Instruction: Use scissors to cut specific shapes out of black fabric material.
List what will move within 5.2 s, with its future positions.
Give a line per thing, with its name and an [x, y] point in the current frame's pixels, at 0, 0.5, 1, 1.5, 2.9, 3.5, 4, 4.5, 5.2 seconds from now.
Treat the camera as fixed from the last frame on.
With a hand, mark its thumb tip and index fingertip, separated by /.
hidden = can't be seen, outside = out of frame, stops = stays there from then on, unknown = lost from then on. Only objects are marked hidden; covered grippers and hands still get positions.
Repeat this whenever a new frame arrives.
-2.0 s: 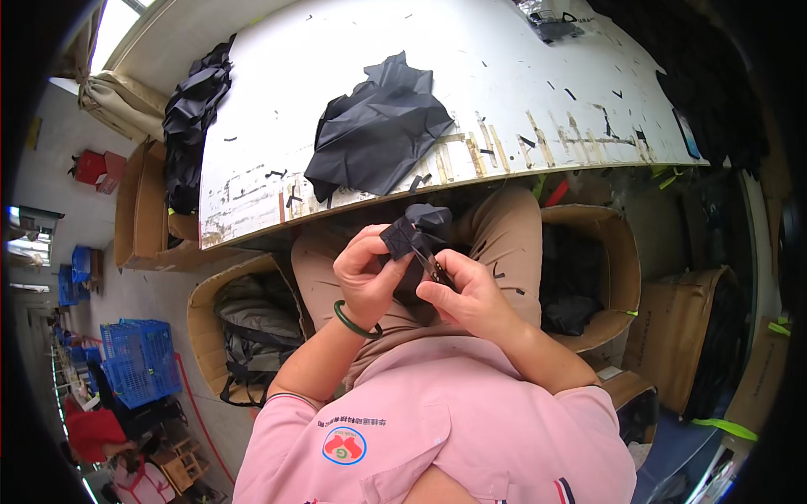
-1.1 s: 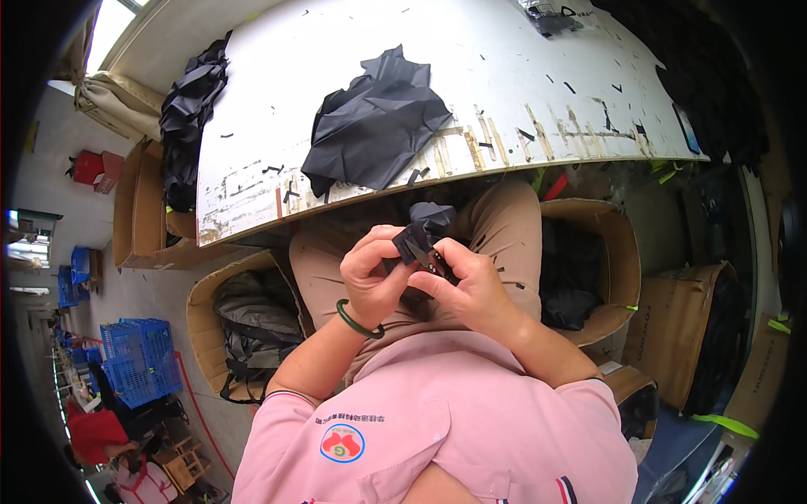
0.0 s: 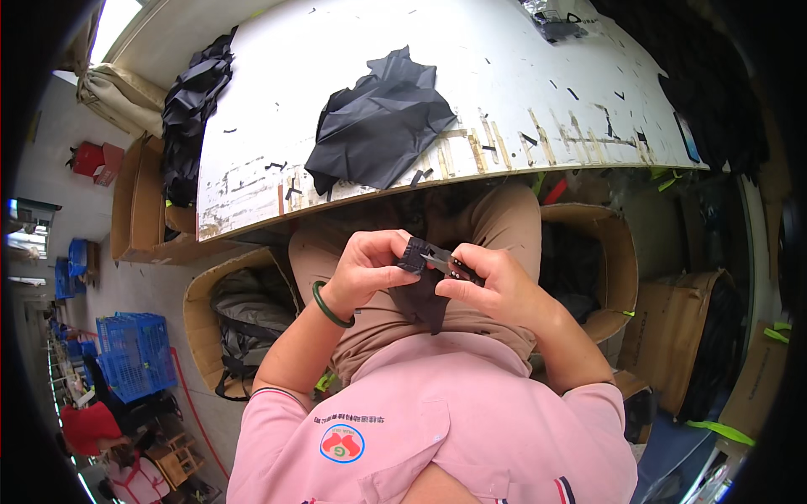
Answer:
small thread snips: [454, 268] [451, 277] [456, 292] [447, 303] [454, 271] [452, 270] [466, 255] [641, 273] [600, 216]
black fabric piece with strap: [420, 287] [419, 303] [406, 318] [400, 330] [427, 287] [429, 291] [430, 291] [523, 276] hidden
black fabric piece with strap: [378, 129] [378, 129] [378, 129] [378, 129] [378, 129] [378, 129] [378, 129] [385, 121] [215, 35]
left hand: [410, 280]/[406, 271] [415, 296]/[417, 287] [397, 311]/[406, 304] [402, 322]/[415, 318] [423, 271]/[427, 264] [425, 274]/[428, 267] [431, 274]/[434, 267] [368, 159]/[360, 128] [137, 60]/[155, 35]
right hand: [441, 289]/[455, 281] [439, 300]/[459, 283] [451, 317]/[466, 298] [444, 326]/[455, 302] [441, 295]/[460, 274] [439, 292]/[459, 271] [443, 277]/[460, 259] [632, 274]/[636, 279] [583, 203]/[578, 207]

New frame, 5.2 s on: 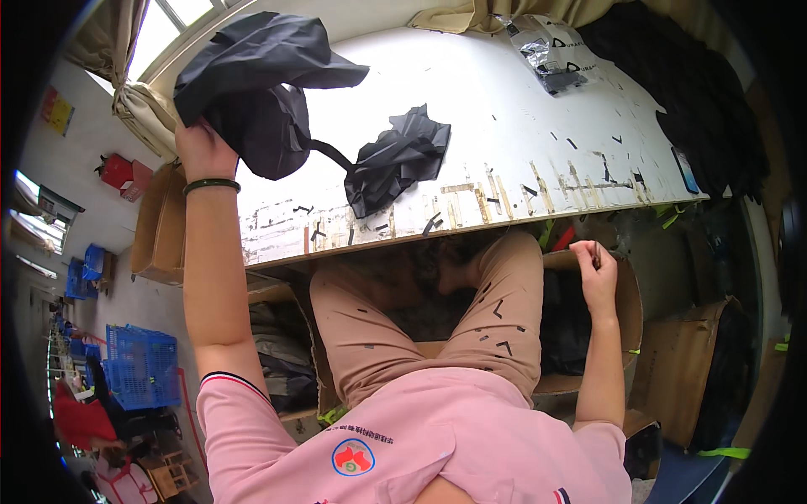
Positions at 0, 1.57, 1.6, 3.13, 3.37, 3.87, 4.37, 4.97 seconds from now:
small thread snips: [595, 257] [441, 205] [440, 200] [475, 267] [456, 287] [466, 262] [460, 253] [439, 264]
black fabric piece with strap: [258, 86] [377, 261] [377, 260] [402, 303] [410, 322] [413, 290] [416, 298] [420, 315]
left hand: [188, 94]/[204, 74] [329, 200]/[326, 176] [332, 199]/[328, 175] [397, 296]/[397, 282] [412, 305]/[424, 295] [416, 288]/[415, 259] [414, 293]/[410, 285] [415, 315]/[410, 309]
right hand: [578, 246]/[575, 251] [394, 230]/[401, 196] [393, 224]/[400, 193] [438, 290]/[437, 278] [419, 317]/[419, 305] [427, 269]/[433, 256] [429, 273]/[426, 263] [425, 290]/[419, 287]

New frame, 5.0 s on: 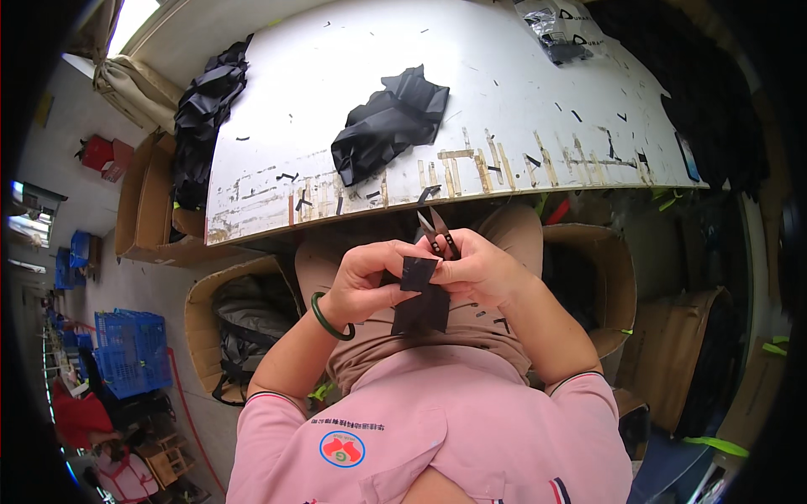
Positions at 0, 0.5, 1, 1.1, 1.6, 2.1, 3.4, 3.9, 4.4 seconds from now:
small thread snips: [440, 238] [439, 257] [429, 265] [430, 264] [431, 266] [431, 267] [439, 264] [450, 262] [453, 282]
black fabric piece with strap: [421, 297] [404, 237] [408, 235] [408, 236] [412, 237] [411, 239] [418, 256] [419, 275] [422, 293]
left hand: [413, 294]/[408, 288] [400, 251]/[394, 246] [405, 260]/[403, 257] [407, 262]/[404, 258] [412, 264]/[410, 260] [412, 268]/[406, 268] [418, 268]/[412, 265] [414, 279]/[412, 272] [415, 292]/[407, 285]
right hand: [425, 267]/[417, 262] [429, 270]/[434, 275] [409, 286]/[432, 277] [409, 286]/[432, 275] [415, 284]/[432, 277] [413, 285]/[436, 280] [419, 280]/[436, 279] [436, 281]/[445, 285] [439, 302]/[462, 289]

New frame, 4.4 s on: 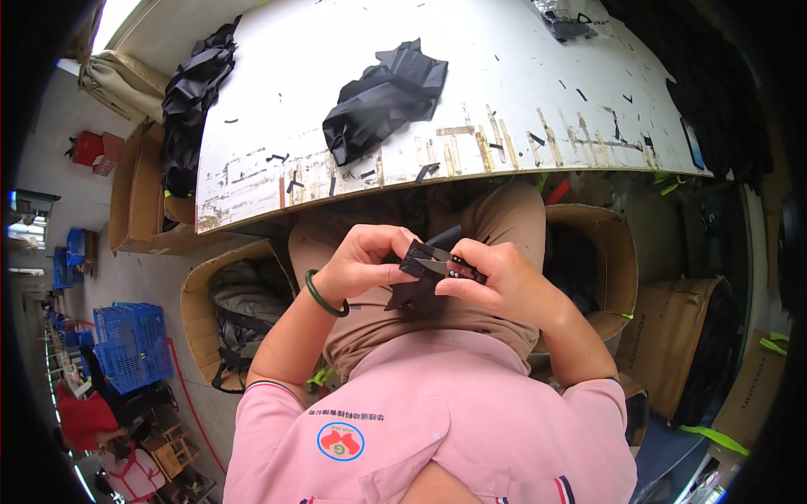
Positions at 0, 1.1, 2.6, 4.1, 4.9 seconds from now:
small thread snips: [454, 268] [457, 294] [464, 273] [481, 240] [628, 307]
black fabric piece with strap: [421, 280] [401, 320] [419, 287] [428, 285] [573, 238]
left hand: [414, 279]/[405, 272] [396, 308]/[405, 302] [417, 268]/[418, 257] [428, 276]/[432, 266] [351, 112]/[339, 107]
right hand: [440, 290]/[463, 275] [449, 320]/[464, 298] [448, 298]/[469, 280] [456, 263]/[470, 257] [619, 304]/[628, 307]

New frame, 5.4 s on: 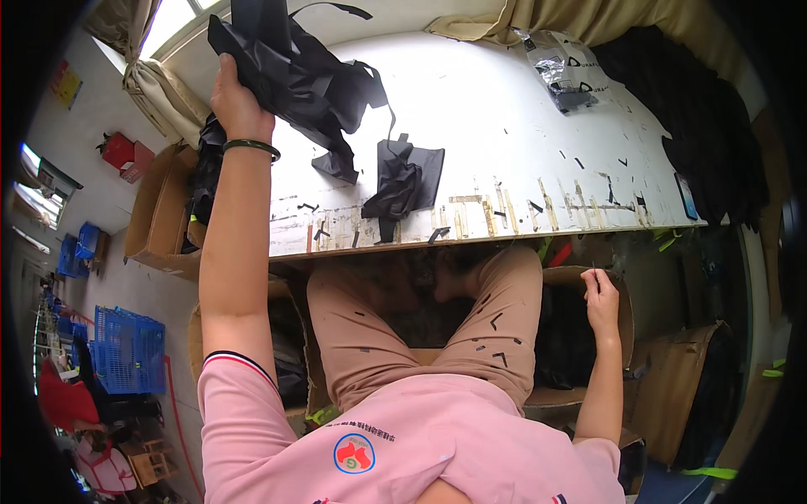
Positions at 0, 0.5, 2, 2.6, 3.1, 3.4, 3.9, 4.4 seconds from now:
small thread snips: [595, 277] [511, 276] [458, 325] [482, 289] [546, 306] [655, 342] [484, 230] [427, 211]
black fabric piece with strap: [284, 69] [256, 69] [296, 210] [405, 270] [464, 272] [563, 360] [440, 186] [341, 215]
black fabric piece with strap: [348, 120] [345, 133] [372, 173] [372, 173] [372, 173] [333, 190] [338, 177] [338, 177]
left hand: [236, 56]/[251, 53] [194, 55]/[214, 40] [250, 270]/[257, 228] [353, 255]/[377, 231] [373, 244]/[374, 216] [351, 214]/[345, 194] [364, 267]/[410, 229] [318, 195]/[325, 167]
right hand: [587, 276]/[586, 280] [491, 264]/[489, 268] [436, 334]/[425, 285] [438, 307]/[451, 258] [500, 295]/[515, 289] [615, 339]/[613, 321] [457, 213]/[467, 209] [389, 213]/[401, 214]

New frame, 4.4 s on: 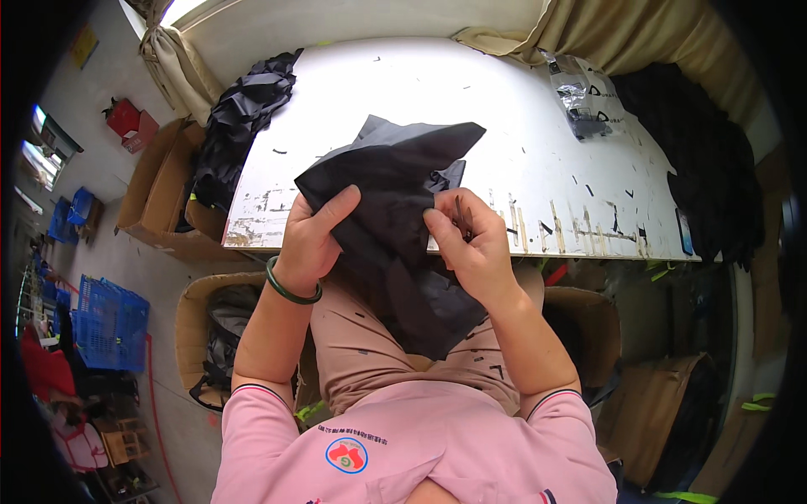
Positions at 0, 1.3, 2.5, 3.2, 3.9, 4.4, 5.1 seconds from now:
small thread snips: [462, 224] [494, 288] [500, 292] [484, 282] [483, 278] [485, 301] [432, 309]
black fabric piece with strap: [393, 220] [445, 328] [438, 333] [437, 327] [440, 341] [420, 317] [428, 285]
left hand: [352, 193]/[361, 165] [445, 309]/[443, 292] [457, 279]/[457, 254] [441, 298]/[439, 288] [453, 313]/[449, 308] [422, 290]/[411, 286] [415, 302]/[408, 296]
right hand: [425, 221]/[434, 223] [460, 292]/[463, 286] [462, 301]/[469, 290] [456, 286]/[454, 278] [458, 294]/[455, 287] [468, 308]/[464, 294] [412, 326]/[434, 322]

